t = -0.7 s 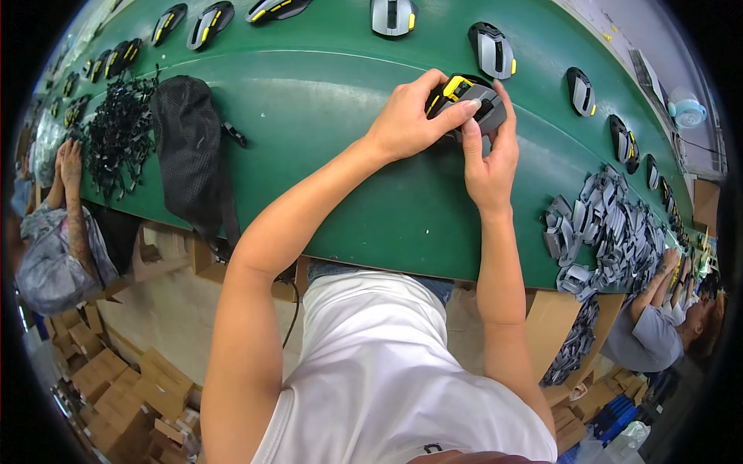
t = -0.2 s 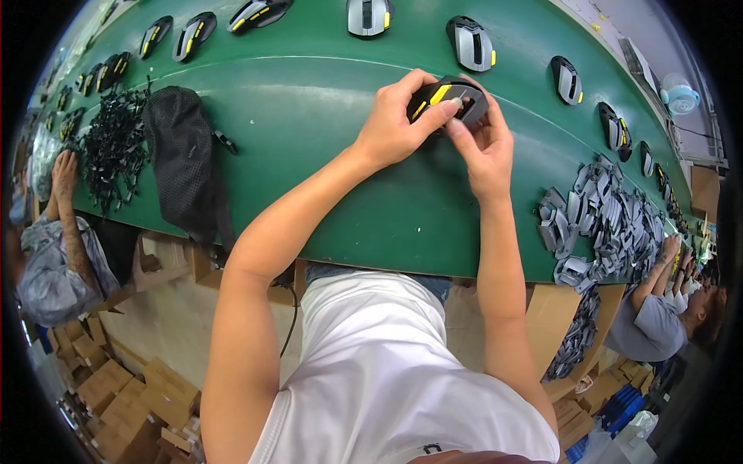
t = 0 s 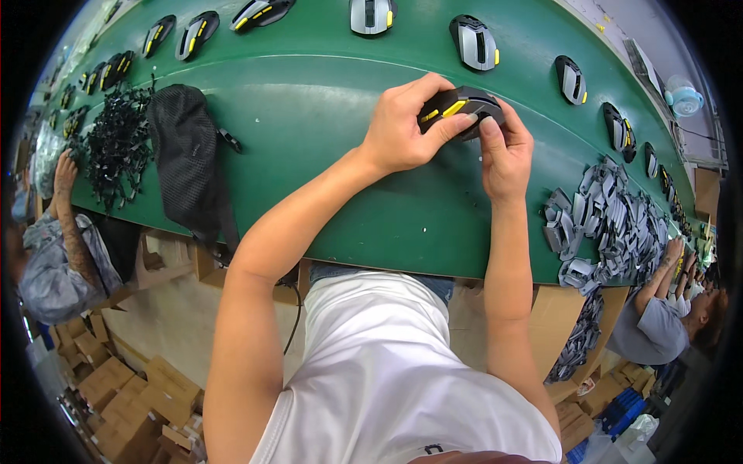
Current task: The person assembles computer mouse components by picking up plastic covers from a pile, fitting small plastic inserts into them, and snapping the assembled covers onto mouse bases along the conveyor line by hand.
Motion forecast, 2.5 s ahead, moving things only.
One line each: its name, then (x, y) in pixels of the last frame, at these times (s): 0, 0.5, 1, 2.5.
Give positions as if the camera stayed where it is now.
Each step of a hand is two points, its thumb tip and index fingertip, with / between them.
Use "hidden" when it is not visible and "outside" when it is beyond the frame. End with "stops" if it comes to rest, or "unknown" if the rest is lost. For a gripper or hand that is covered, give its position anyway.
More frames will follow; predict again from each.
black and gray mouse shell with yellow buttons: (461, 111) (454, 111) (449, 96) (434, 110)
left hand: (468, 119)/(453, 96) (461, 107)/(446, 105) (407, 45)/(435, 56) (424, 61)/(425, 74)
right hand: (477, 124)/(481, 91) (476, 115)/(470, 97) (459, 140)/(448, 120) (450, 120)/(445, 112)

